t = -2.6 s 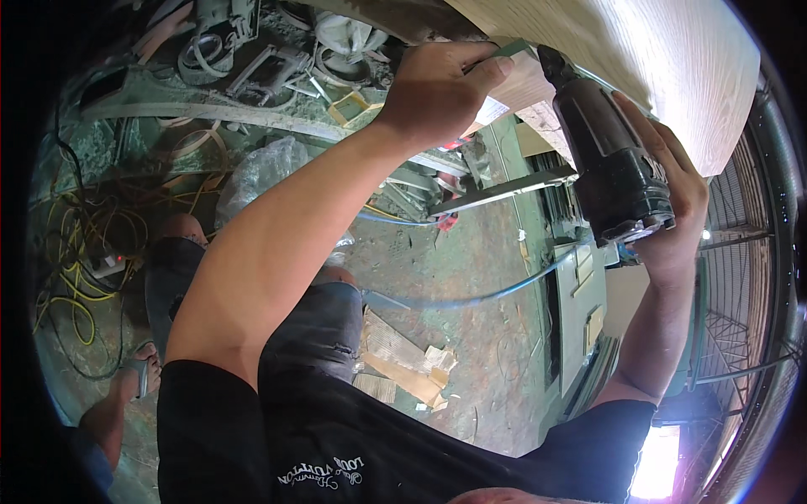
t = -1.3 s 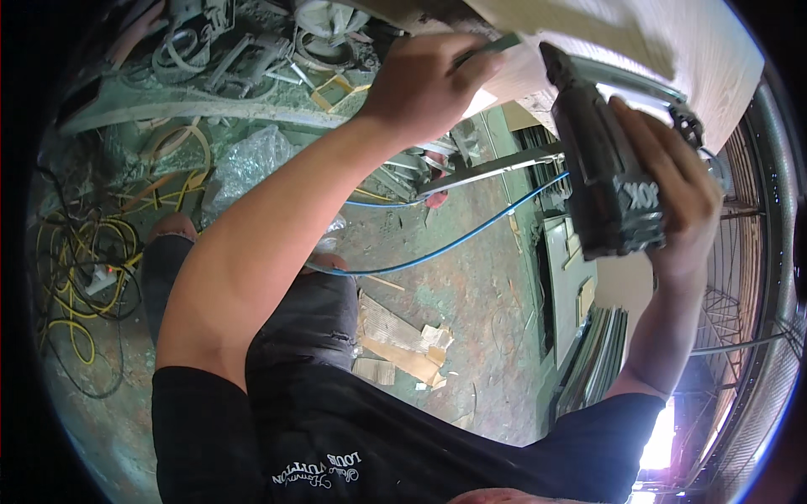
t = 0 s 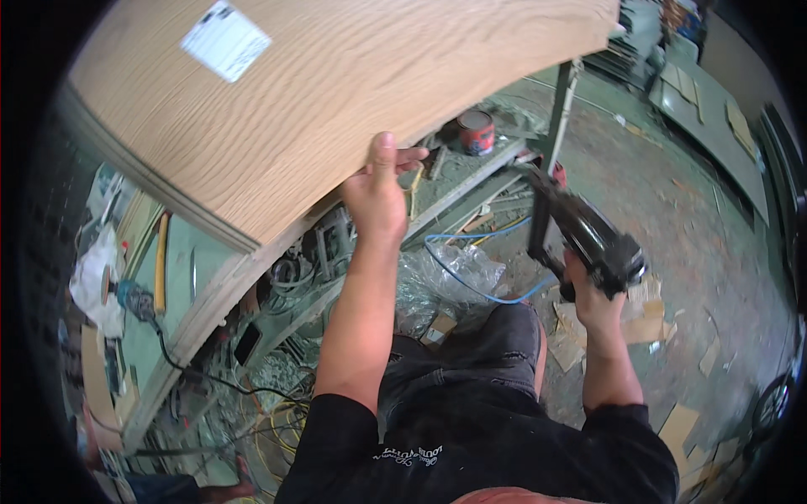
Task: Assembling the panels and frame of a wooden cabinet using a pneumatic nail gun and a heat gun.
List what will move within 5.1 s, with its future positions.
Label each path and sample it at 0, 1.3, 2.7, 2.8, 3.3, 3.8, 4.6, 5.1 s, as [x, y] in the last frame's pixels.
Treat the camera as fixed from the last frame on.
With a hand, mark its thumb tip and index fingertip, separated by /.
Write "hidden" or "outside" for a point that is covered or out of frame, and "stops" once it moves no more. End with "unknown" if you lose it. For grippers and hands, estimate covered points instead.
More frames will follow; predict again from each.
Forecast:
black pneumatic nail gun: [585, 237] [557, 147] [603, 119] [604, 114] [610, 113] [611, 112] [627, 89] [630, 90]
left hand: [384, 133]/[398, 134] [389, 126]/[401, 124] [470, 82]/[471, 82] [471, 81]/[472, 81] [468, 84]/[466, 79] [469, 84]/[467, 80] [488, 74]/[486, 75] [484, 78]/[487, 83]
right hand: [563, 258]/[574, 234] [522, 162]/[526, 146] [575, 131]/[582, 124] [575, 127]/[581, 122] [578, 123]/[580, 114] [580, 122]/[579, 111] [612, 102]/[612, 94] [614, 101]/[612, 94]

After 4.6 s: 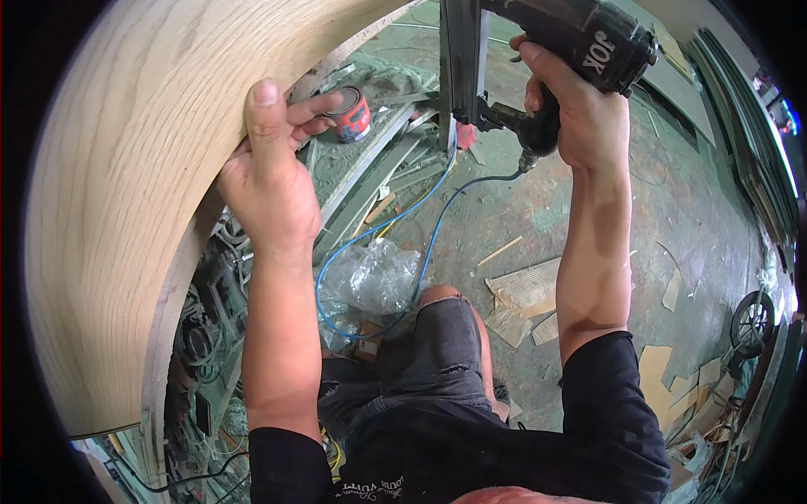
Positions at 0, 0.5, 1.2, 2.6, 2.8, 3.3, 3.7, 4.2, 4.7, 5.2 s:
black pneumatic nail gun: [565, 30] [569, 31] [573, 31] [497, 379] stops
light wooden cabinet frame: [139, 157] [139, 157] [139, 157] [139, 157] [139, 157] [98, 61] [109, 56] [120, 48] [154, 42] [170, 25]
left hand: [265, 78]/[284, 69] [263, 86]/[287, 82] [262, 89]/[285, 89] [132, 399]/[85, 403] [75, 366]/[54, 351] [75, 344]/[55, 356] [77, 350]/[56, 359] [123, 370]/[87, 391] [85, 382]/[59, 346] [87, 362]/[56, 337]
right hand: [525, 50]/[525, 36] [529, 47]/[523, 35] [534, 41]/[531, 31] [403, 188]/[404, 131] unknown

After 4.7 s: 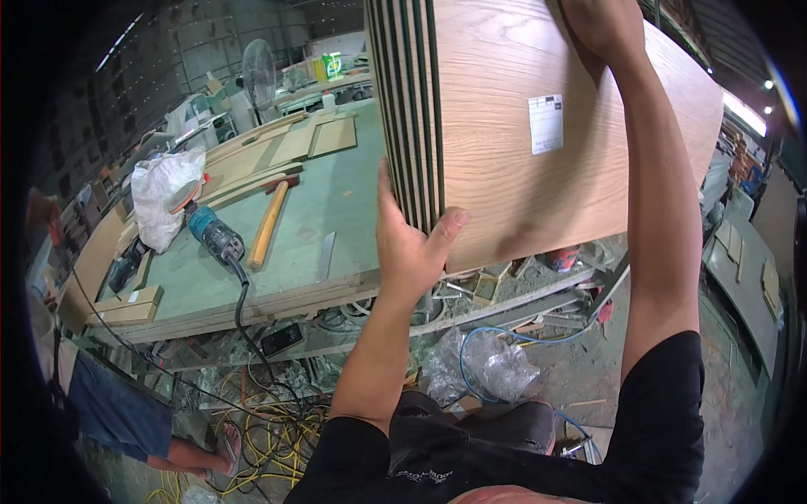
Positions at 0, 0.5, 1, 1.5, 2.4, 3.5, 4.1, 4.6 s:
light wooden cabinet frame: [536, 126] [536, 121] [494, 156] [509, 137] stops
left hand: [464, 212]/[388, 165] [465, 210]/[389, 161] [437, 238]/[378, 199] [411, 456]/[372, 410] [577, 449]/[552, 448] [692, 214]/[681, 218] [646, 155]/[631, 157] [607, 83]/[593, 79]
right hand: outside outside outside [523, 41]/[544, 49] unknown

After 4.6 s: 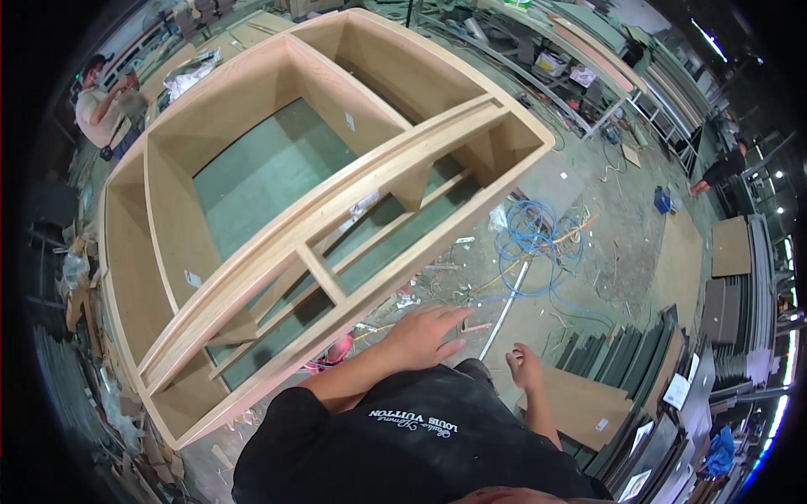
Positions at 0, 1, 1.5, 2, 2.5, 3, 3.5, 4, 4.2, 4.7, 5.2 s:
light wooden cabinet frame: [296, 208] [341, 207] [319, 212] [316, 211] [327, 199] [333, 192] [324, 188] [310, 186] [311, 184] [303, 172] [305, 173]
left hand: [460, 347]/[467, 313] [395, 198]/[396, 204] [368, 185]/[376, 189] [369, 188]/[367, 193] [376, 153]/[374, 163] [385, 141]/[383, 150] [430, 147]/[424, 152] [402, 204]/[380, 196] [400, 207]/[381, 200] [402, 203]/[384, 196] [396, 196]/[369, 192]
right hand: [505, 357]/[514, 345] [545, 149]/[512, 159] [535, 210]/[498, 161] [535, 204]/[498, 154] [531, 168]/[498, 128] [530, 166]/[498, 131] [536, 166]/[510, 144] [526, 153]/[505, 136] [524, 154]/[507, 134] [521, 149]/[503, 132] [518, 79]/[509, 69]

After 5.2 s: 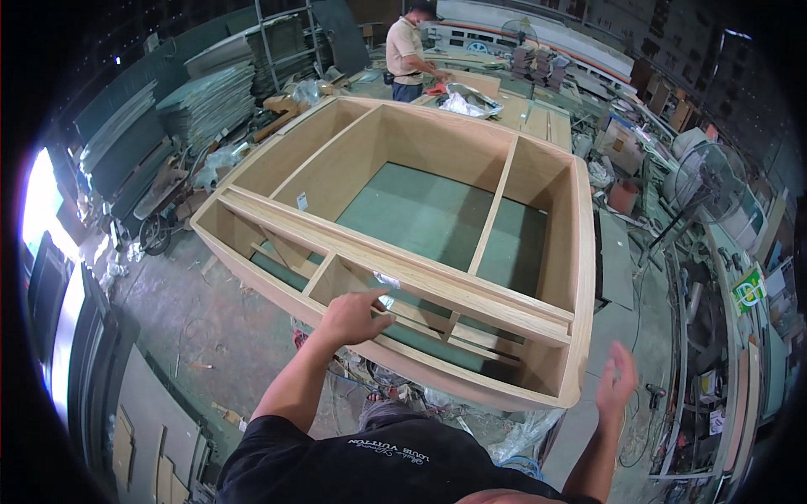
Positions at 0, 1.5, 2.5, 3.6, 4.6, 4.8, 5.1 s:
left hand: [388, 315]/[386, 294] [428, 252]/[420, 239] [422, 254]/[412, 243] [420, 251]/[411, 240] [425, 252]/[416, 241] [426, 252]/[416, 242] [426, 258]/[424, 236]
right hand: [608, 363]/[614, 346] [563, 301]/[569, 291] [557, 304]/[563, 293] [557, 304]/[563, 293] [563, 302]/[569, 292] [565, 302]/[569, 291] [574, 298]/[577, 291]

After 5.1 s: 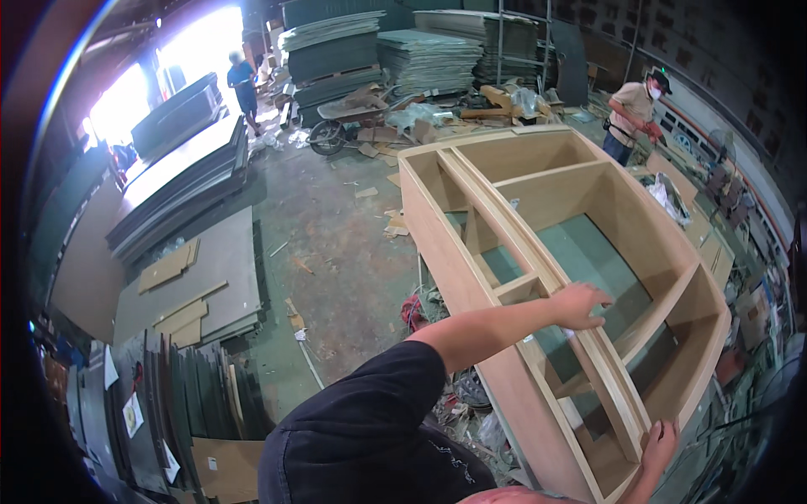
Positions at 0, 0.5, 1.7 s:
left hand: [598, 324]/[605, 305] [321, 397]/[340, 371] unknown
right hand: [659, 429]/[664, 424] [640, 384]/[656, 367] unknown

